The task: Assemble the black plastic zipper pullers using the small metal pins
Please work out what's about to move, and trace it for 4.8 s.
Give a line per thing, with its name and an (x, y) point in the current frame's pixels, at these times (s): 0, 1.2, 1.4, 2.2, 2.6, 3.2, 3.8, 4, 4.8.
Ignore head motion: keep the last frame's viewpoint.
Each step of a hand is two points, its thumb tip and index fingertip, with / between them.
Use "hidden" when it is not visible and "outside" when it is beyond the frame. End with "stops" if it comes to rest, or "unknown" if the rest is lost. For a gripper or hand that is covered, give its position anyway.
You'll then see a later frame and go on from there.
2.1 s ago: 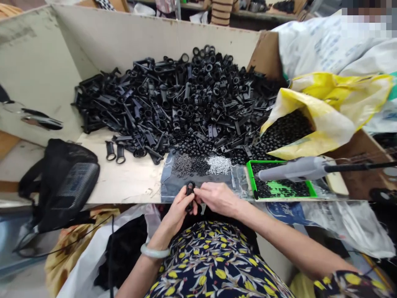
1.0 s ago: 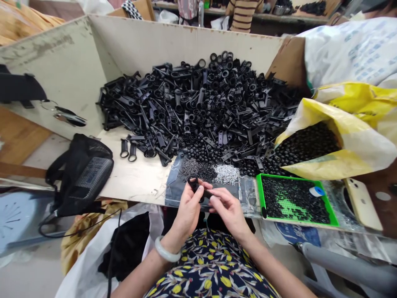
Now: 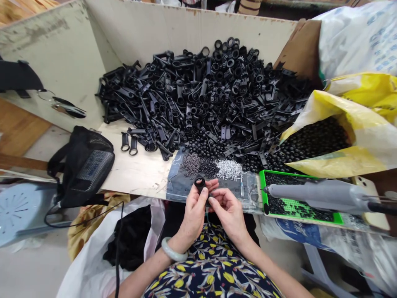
black plastic ring-ended puller: (202, 190) (195, 199) (195, 197) (199, 188) (200, 191) (197, 191) (204, 194) (208, 185) (216, 186)
left hand: (207, 187)/(211, 183) (202, 200)/(200, 194) (202, 195)/(199, 189) (201, 190)/(205, 186) (201, 198)/(204, 186) (198, 196)/(201, 187) (190, 185)/(201, 176) (201, 164)/(207, 160) (218, 186)/(220, 182)
right hand: (210, 198)/(212, 196) (202, 209)/(198, 214) (201, 205)/(198, 215) (204, 191)/(202, 181) (201, 193)/(198, 189) (200, 192)/(197, 183) (216, 191)/(213, 189) (220, 190)/(218, 189) (229, 181)/(228, 181)

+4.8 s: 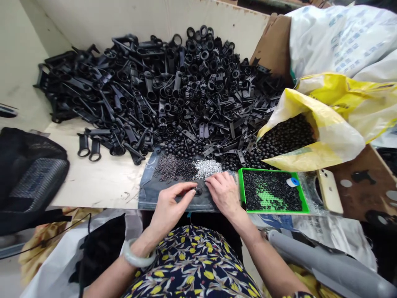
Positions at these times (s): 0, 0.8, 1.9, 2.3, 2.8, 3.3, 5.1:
grey electric screwdriver: (323, 265) (323, 265) (323, 265) (323, 265) (323, 265) (323, 265) (247, 221)
left hand: (193, 191)/(196, 185) (199, 194)/(202, 190) (201, 191)/(201, 187) (201, 192)/(202, 191) (197, 193)/(202, 189) (198, 193)/(202, 191) (196, 196)/(199, 195)
right hand: (208, 182)/(207, 182) (214, 182)/(210, 179) (207, 191)/(203, 190) (202, 191)/(201, 193) (200, 191)/(198, 188) (269, 229)/(281, 217) (211, 212)/(219, 204)

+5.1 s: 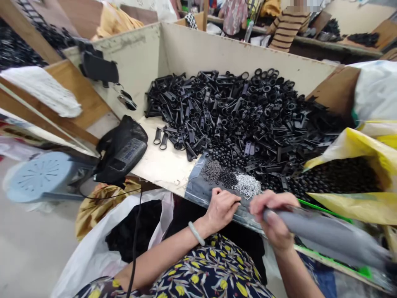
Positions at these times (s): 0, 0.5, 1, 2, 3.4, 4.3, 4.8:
black plastic ring-ended puller: hidden hidden hidden (208, 208) (216, 205) (214, 213) (218, 215)
grey electric screwdriver: (319, 232) (335, 245) (353, 259) stops
small black plastic insert: hidden hidden hidden (239, 139) (223, 203) hidden hidden
left hand: (239, 204)/(241, 205) (156, 216)/(157, 209) (183, 147)/(189, 139) (212, 202)/(217, 192) (223, 206)/(227, 203) (224, 214)/(225, 216) (224, 217)/(226, 223)

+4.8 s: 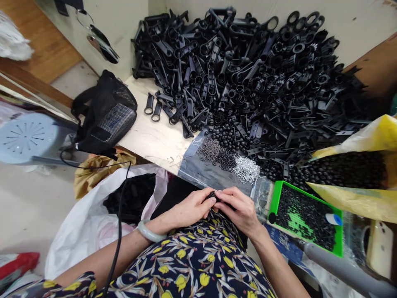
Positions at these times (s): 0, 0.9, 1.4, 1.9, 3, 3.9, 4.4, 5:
black plastic ring-ended puller: (211, 197) (211, 194) (213, 197) (213, 196) (207, 187) (188, 158) (197, 163) (190, 163)
left hand: (217, 199)/(218, 204) (214, 197)/(219, 191) (216, 199)/(219, 195) (219, 196)/(220, 194) (215, 195)/(215, 182) (196, 161)/(193, 162) (204, 166)/(206, 166) (199, 163)/(196, 168)
right hand: (219, 204)/(215, 193) (218, 198)/(217, 196) (219, 201)/(217, 197) (223, 200)/(219, 194) (216, 182)/(210, 176) (235, 147)/(232, 145) (222, 165)/(219, 167) (216, 169)/(214, 169)

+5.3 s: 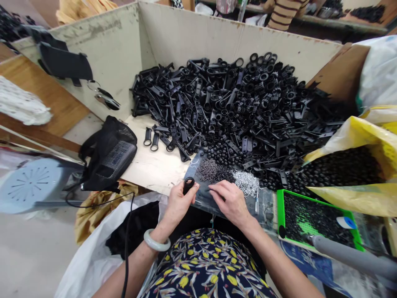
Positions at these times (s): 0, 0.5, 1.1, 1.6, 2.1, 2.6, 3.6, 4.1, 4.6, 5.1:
black plastic ring-ended puller: (188, 186) (193, 188) (185, 188) (195, 189) (199, 194) (202, 195) (209, 202) stops
small metal pin: hidden (203, 187) (207, 188) (210, 188) (210, 193) (213, 192) (219, 196) hidden hidden hidden
left hand: (199, 184)/(195, 192) (201, 185)/(200, 194) (194, 184)/(193, 195) (209, 186)/(206, 193) (213, 192)/(210, 197) (215, 190)/(210, 199) (221, 194)/(218, 201) (216, 211)/(217, 204) (215, 216)/(216, 207) (212, 218)/(216, 207)
right hand: (212, 191)/(208, 189) (207, 189)/(204, 189) (213, 189)/(212, 190) (214, 189)/(211, 189) (215, 196)/(211, 195) (218, 197)/(214, 194) (222, 199)/(220, 197) (220, 203)/(216, 203) (217, 207)/(214, 206) (217, 209)/(212, 206)

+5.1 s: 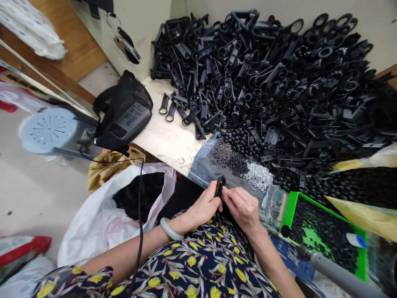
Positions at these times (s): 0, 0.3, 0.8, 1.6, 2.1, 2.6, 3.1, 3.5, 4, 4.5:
black plastic ring-ended puller: (220, 188) (220, 188) (220, 187) (219, 188) (220, 188) (217, 190) (220, 188) (225, 183) (225, 162) (227, 156)
left hand: (218, 202)/(224, 193) (217, 202)/(223, 194) (218, 202)/(224, 192) (220, 200)/(224, 191) (218, 202)/(224, 190) (220, 203)/(223, 183) (223, 199)/(226, 181) (229, 196)/(230, 177) (233, 171)/(230, 155) (232, 169)/(231, 152)
right hand: (226, 195)/(221, 191) (226, 195)/(220, 190) (225, 193)/(222, 192) (226, 193)/(223, 194) (227, 202)/(217, 189) (222, 188)/(221, 185) (225, 186)/(224, 185) (229, 183)/(228, 182) (253, 145)/(253, 145) (256, 168)/(252, 169)

